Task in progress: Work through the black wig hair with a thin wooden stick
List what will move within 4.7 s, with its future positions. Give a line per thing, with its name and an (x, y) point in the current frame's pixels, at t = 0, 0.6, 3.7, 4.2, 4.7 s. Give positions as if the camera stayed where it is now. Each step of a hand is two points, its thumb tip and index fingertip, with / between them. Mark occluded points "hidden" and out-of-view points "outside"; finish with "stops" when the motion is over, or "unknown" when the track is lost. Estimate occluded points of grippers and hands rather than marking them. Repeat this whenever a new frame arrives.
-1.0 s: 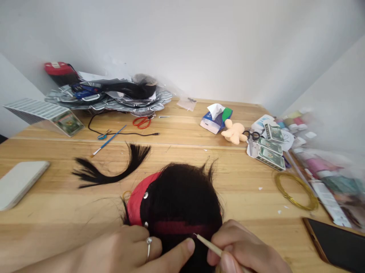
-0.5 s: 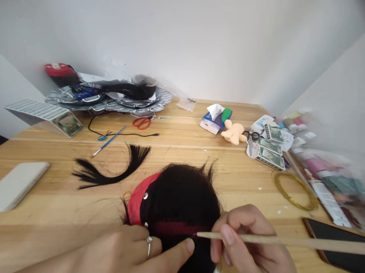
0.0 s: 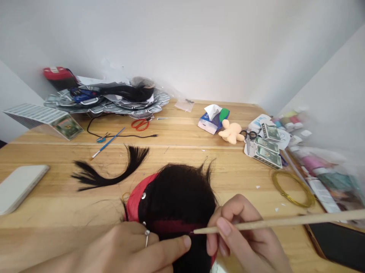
thin wooden stick with hook tip: (271, 223) (274, 218) hidden hidden (257, 258)
left hand: (186, 267)/(191, 222) (176, 229)/(171, 256) (161, 238)/(172, 258) (180, 244)/(181, 230) (169, 219)/(179, 238)

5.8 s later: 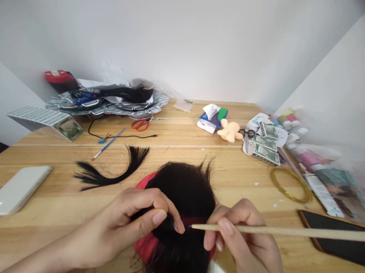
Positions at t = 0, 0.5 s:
thin wooden stick with hook tip: (271, 231) (266, 215)
right hand: (222, 215)/(223, 237) (222, 205)/(224, 235)

